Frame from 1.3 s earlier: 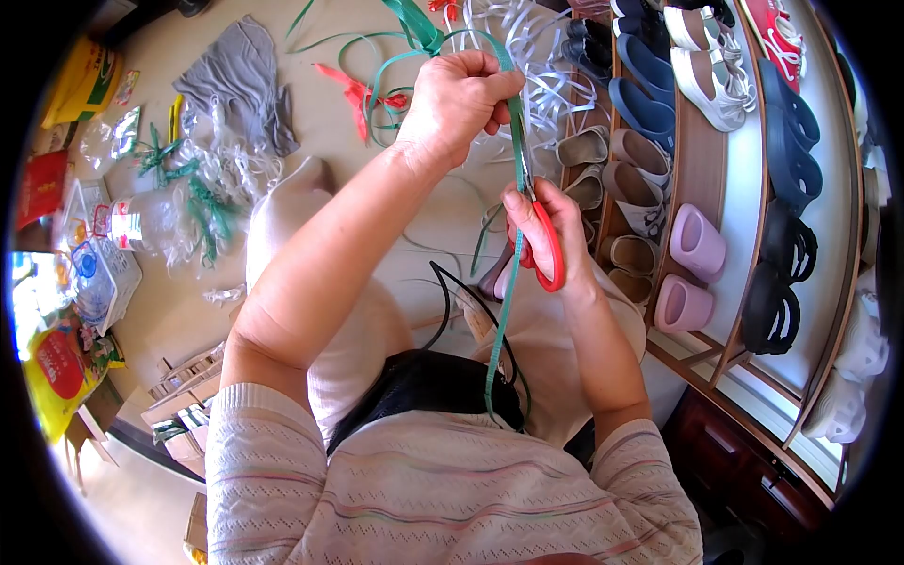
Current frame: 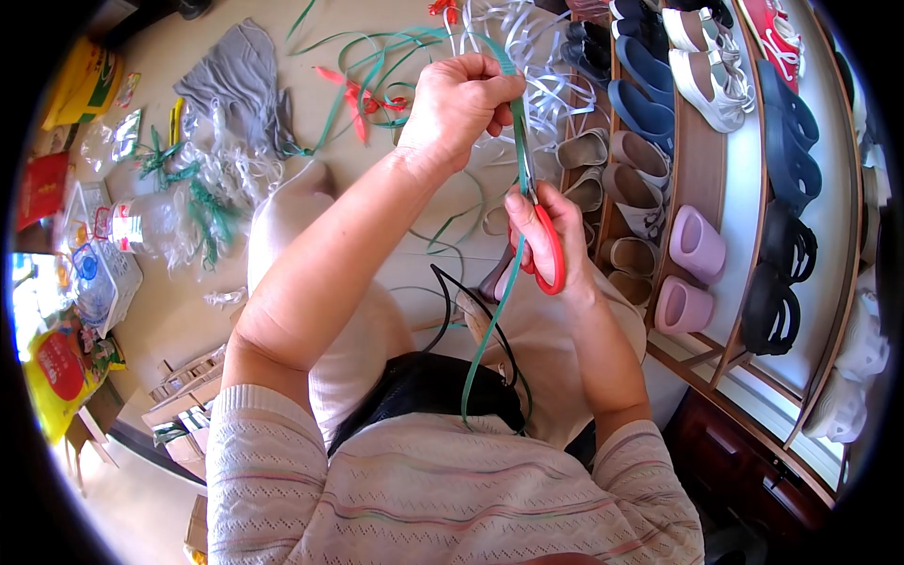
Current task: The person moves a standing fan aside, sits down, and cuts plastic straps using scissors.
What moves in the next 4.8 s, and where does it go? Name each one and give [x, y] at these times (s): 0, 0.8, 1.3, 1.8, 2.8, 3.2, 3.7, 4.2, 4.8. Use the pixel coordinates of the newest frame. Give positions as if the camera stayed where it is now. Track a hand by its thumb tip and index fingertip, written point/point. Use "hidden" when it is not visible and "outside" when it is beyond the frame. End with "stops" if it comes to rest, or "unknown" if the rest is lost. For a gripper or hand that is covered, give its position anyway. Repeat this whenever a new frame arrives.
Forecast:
red-handled scissors: [537, 219] [537, 219] [537, 218] [537, 217] [539, 206] [540, 206] [600, 173] [590, 166] [503, 203]
long green plastic strap: [518, 130] [513, 124] [511, 123] [511, 124] [523, 117] [521, 111] [612, 99] [591, 79] [462, 104]
left hand: [526, 77]/[513, 89] [513, 65]/[500, 76] [510, 64]/[498, 74] [509, 63]/[500, 72] [526, 80]/[516, 88] [523, 64]/[514, 83] [522, 275]/[506, 276] [451, 157]/[471, 143] [449, 66]/[458, 72]
right hand: [509, 197]/[511, 209] [508, 198]/[508, 206] [507, 199]/[511, 211] [505, 198]/[510, 210] [510, 188]/[516, 202] [512, 187]/[514, 201] [585, 143]/[578, 162] [561, 144]/[562, 146] [468, 199]/[480, 193]

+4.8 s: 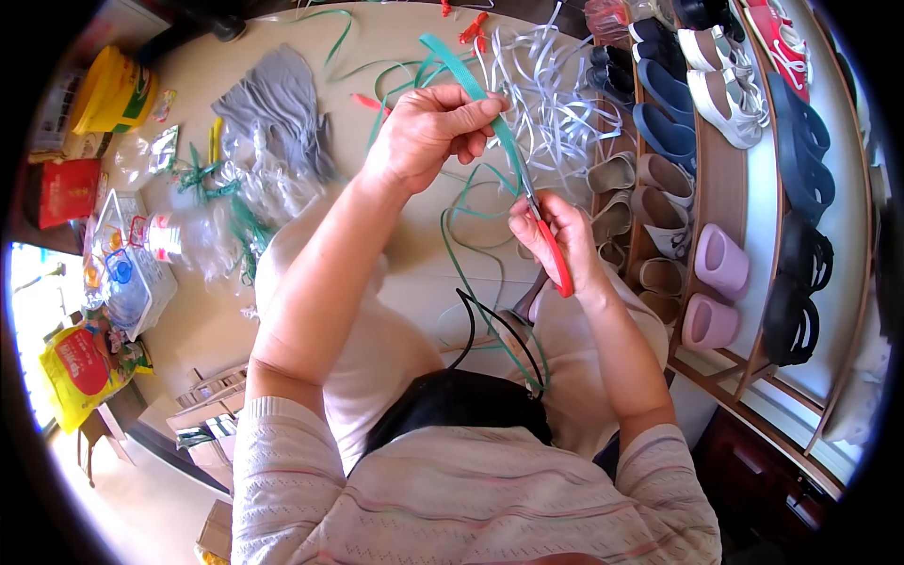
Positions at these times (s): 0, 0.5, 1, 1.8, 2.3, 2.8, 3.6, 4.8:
left hand: [493, 103]/[500, 108] [502, 114]/[506, 120] [487, 97]/[491, 110] [497, 120]/[500, 133] [492, 112]/[482, 129] [497, 117]/[484, 136] [495, 119]/[486, 131] [486, 111]/[479, 123]
right hand: [510, 223]/[520, 218] [513, 225]/[518, 229] [507, 233]/[511, 239] [504, 229]/[509, 232] [503, 232]/[510, 239] stops

